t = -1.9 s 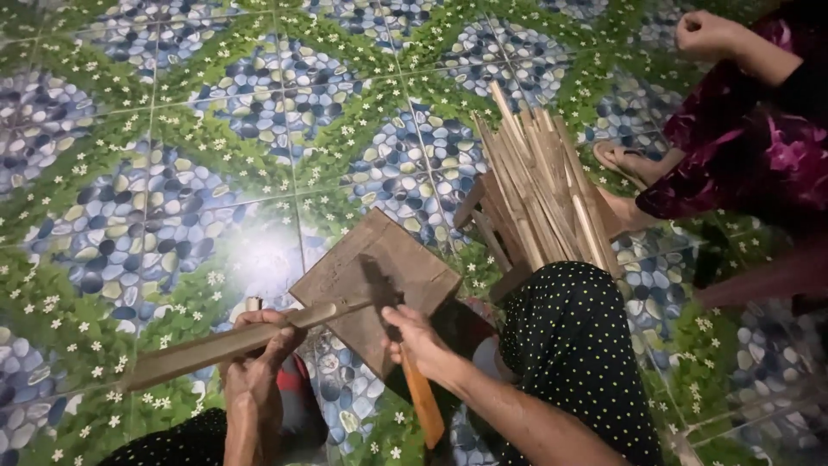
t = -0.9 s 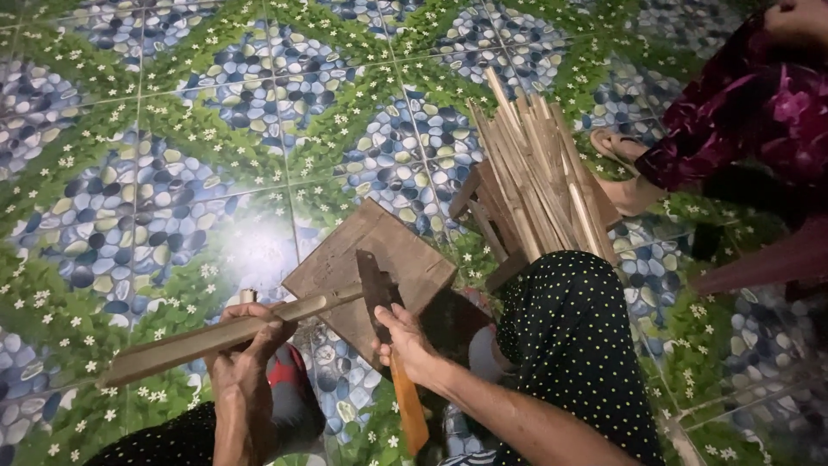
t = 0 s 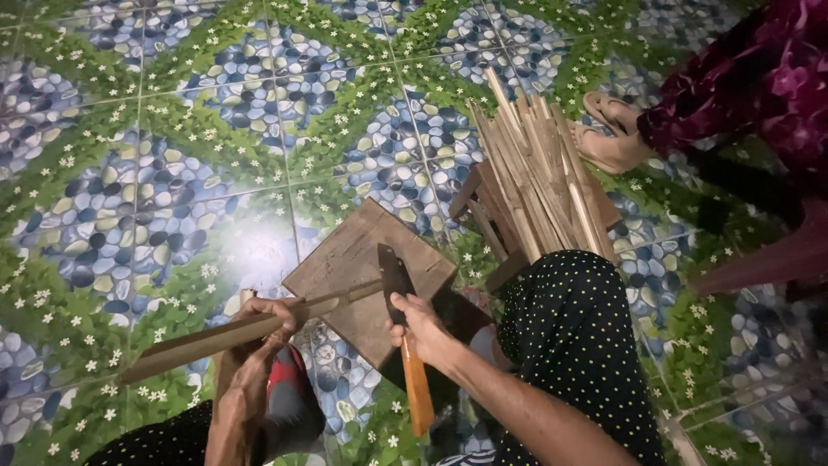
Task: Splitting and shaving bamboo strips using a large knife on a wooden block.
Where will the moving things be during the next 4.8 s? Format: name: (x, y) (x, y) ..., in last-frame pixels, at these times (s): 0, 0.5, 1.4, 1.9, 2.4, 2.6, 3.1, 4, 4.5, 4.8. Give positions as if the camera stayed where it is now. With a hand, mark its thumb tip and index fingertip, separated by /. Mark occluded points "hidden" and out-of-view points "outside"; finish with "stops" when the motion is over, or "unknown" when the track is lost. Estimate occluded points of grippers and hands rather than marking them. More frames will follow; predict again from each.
large knife with orange wooden handle: (406, 337) (389, 347) (404, 344) (403, 348) (399, 348) (395, 355) (399, 348) (388, 350) (393, 341) (401, 342)
flat split bamboo strip: (256, 326) (254, 327) (239, 327) (237, 331) (238, 330) (238, 328) (240, 330) stops
left hand: (294, 330)/(287, 325) (287, 324)/(285, 323) (274, 325)/(263, 313) (279, 325)/(270, 320) (279, 322)/(270, 321) (277, 320)/(270, 318) (276, 326)/(273, 323) (288, 324)/(278, 318) (282, 325)/(273, 318) (288, 323)/(284, 313)
right hand: (392, 296)/(402, 296) (365, 314)/(364, 317) (383, 303)/(391, 314) (379, 304)/(387, 316) (376, 303)/(387, 314) (369, 309)/(382, 319) (375, 303)/(382, 314) (353, 317)/(356, 327) (364, 304)/(368, 315) (377, 298)/(379, 313)

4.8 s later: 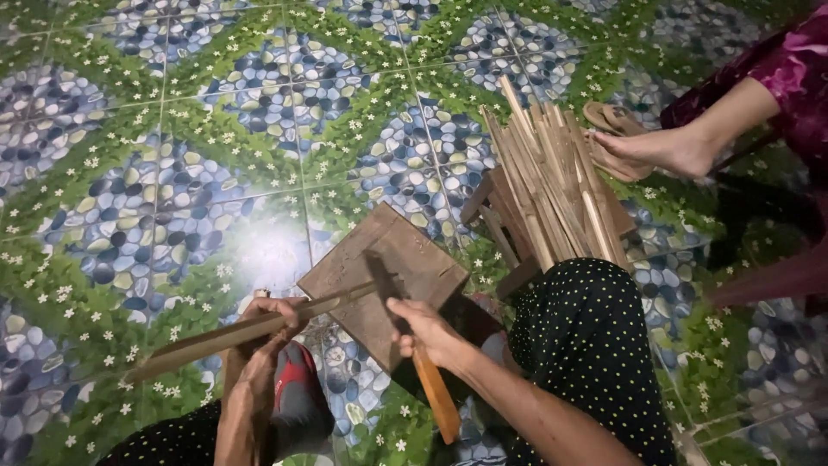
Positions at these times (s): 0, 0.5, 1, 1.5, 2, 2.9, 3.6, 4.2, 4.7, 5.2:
large knife with orange wooden handle: (411, 343) (401, 345) (420, 340) (401, 349) (390, 355) (407, 350) (390, 363) (397, 362) (387, 359) (418, 334)
left hand: (303, 320)/(299, 310) (259, 313)/(299, 322) (288, 317)/(275, 313) (282, 314)/(264, 304) (282, 315)/(261, 305) (285, 304)/(278, 308) (283, 306)/(276, 312) (280, 304)/(277, 311) (282, 303)/(277, 309) (266, 308)/(259, 305)
right hand: (389, 298)/(391, 314) (371, 310)/(378, 324) (400, 301)/(408, 310) (377, 313)/(377, 323) (362, 319)/(364, 333) (391, 308)/(389, 316) (372, 320)/(368, 330) (377, 319)/(375, 329) (364, 319)/(364, 332) (400, 297)/(399, 305)

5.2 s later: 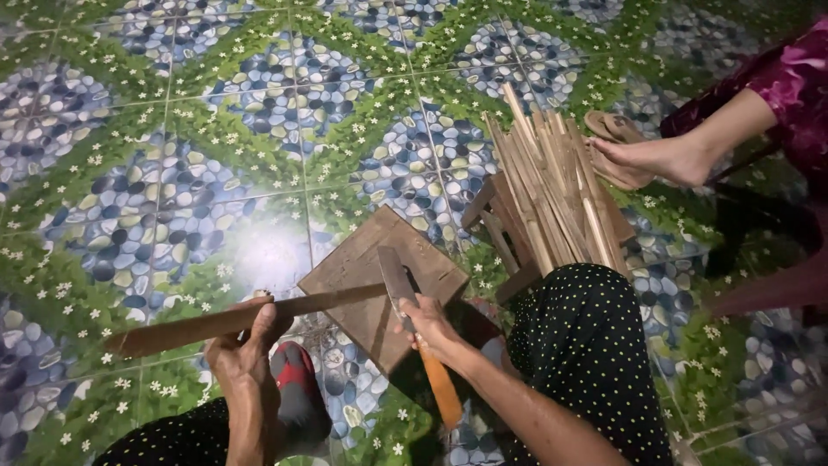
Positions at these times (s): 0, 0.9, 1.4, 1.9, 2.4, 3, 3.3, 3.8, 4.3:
large knife with orange wooden handle: (419, 337) (434, 334) (425, 341) (414, 346) (394, 366) (411, 341) (395, 352) (418, 344) (416, 343)
left hand: (269, 307)/(262, 304) (271, 307)/(272, 313) (276, 306)/(278, 313) (276, 309)/(276, 314) (272, 309)/(270, 315) (292, 309)/(289, 313) (289, 310)/(288, 316) stops
right hand: (401, 300)/(401, 308) (417, 300)/(419, 304) (406, 304)/(417, 303) (390, 309)/(395, 319) (362, 330)/(372, 338) (388, 302)/(393, 316) (368, 314)/(368, 321) (398, 304)/(402, 320) (394, 305)/(400, 316)

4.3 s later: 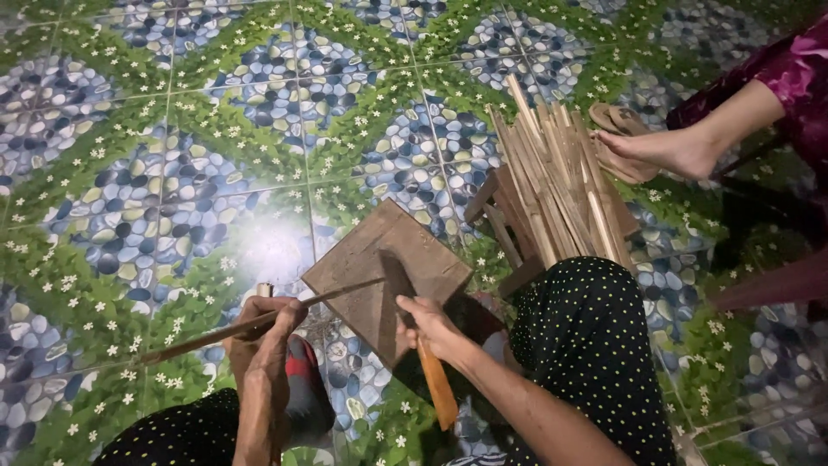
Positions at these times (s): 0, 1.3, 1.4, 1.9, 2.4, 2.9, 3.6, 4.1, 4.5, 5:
large knife with orange wooden handle: (418, 337) (416, 338) (411, 339) (394, 347) (402, 339) (419, 332) (408, 309) (418, 304) (405, 323) (402, 312)
flat split bamboo strip: (265, 318) (267, 316) (264, 316) (264, 315) (271, 315) (270, 316) (269, 301) (263, 302) (268, 302) (317, 289)
left hand: (296, 306)/(294, 314) (302, 307)/(297, 296) (300, 307)/(296, 295) (300, 306)/(294, 296) (305, 308)/(300, 296) (305, 305)/(289, 287) (273, 296)/(272, 285) (298, 292)/(298, 275) (313, 291)/(312, 286) (339, 278)/(347, 281)
right hand: (396, 299)/(402, 311) (398, 299)/(404, 307) (390, 301)/(396, 308) (368, 312)/(374, 317) (379, 303)/(378, 310) (402, 294)/(400, 305) (389, 266)/(388, 267) (401, 266)/(399, 264) (390, 288)/(378, 282) (386, 285)/(371, 281)

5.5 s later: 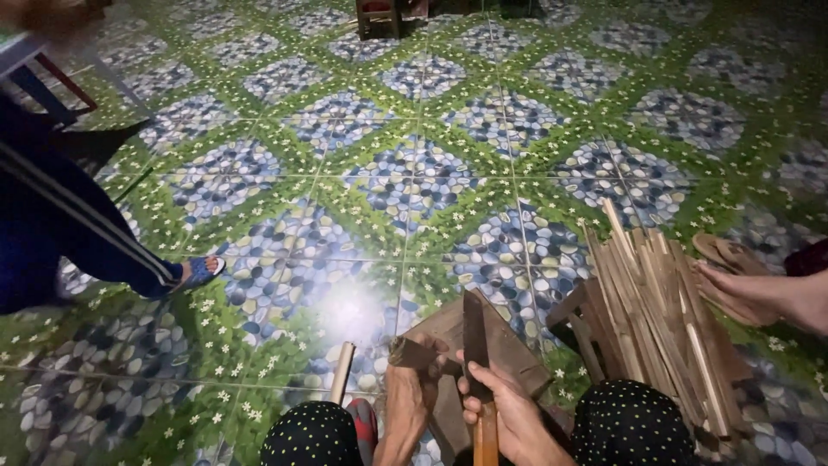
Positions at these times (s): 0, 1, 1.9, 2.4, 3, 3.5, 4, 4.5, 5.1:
large knife with orange wooden handle: (481, 392) (518, 383) (552, 377) (546, 374) (562, 363) (561, 353) (548, 355) (508, 407) (489, 437)
flat split bamboo strip: (422, 359) (433, 359) (513, 357) (472, 358) (411, 375) (373, 344) (367, 341) (352, 356) (358, 360)
left hand: (428, 363)/(443, 353) (450, 350)/(452, 354) (497, 360)/(507, 353) (485, 351)/(489, 347) (437, 355)/(443, 368) (376, 330)/(382, 325) (392, 339)/(388, 330) (382, 350)/(374, 351) (369, 362)/(362, 357)
right hand: (471, 361)/(458, 353) (512, 353)/(498, 342) (549, 353)/(553, 353) (539, 350)/(527, 336) (563, 320)/(572, 324) (550, 307)/(551, 293) (533, 314)/(528, 309) (494, 361)/(513, 346) (481, 397)/(476, 395)

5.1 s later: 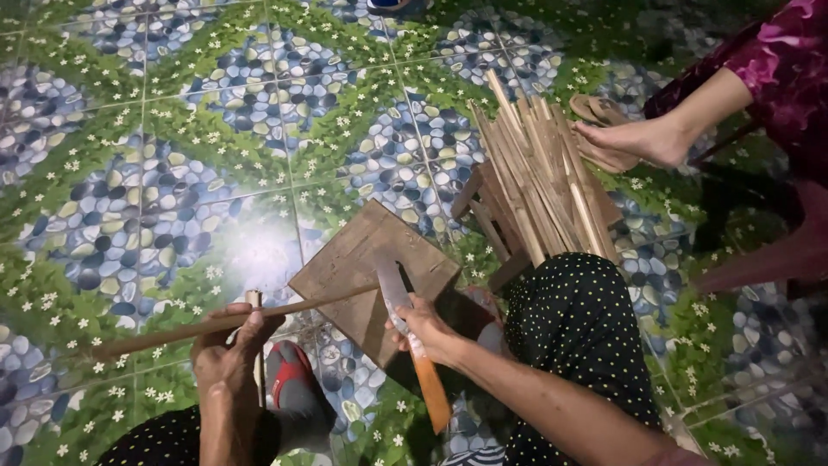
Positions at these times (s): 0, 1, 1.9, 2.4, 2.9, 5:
large knife with orange wooden handle: (413, 340) (413, 343) (371, 367) (404, 341) (361, 365) (313, 361)
flat split bamboo strip: (242, 318) (235, 318) (243, 314) (241, 311) (242, 311) (207, 373)
left hand: (256, 317)/(246, 313) (244, 312)/(232, 313) (250, 305)/(240, 309) (253, 303)/(237, 306) (240, 303)/(225, 309) (253, 434)/(244, 425)
right hand: (398, 307)/(393, 306) (397, 303)/(400, 311) (351, 328)/(360, 322) (390, 301)/(396, 311) (337, 327)/(334, 332) (263, 334)/(268, 340)

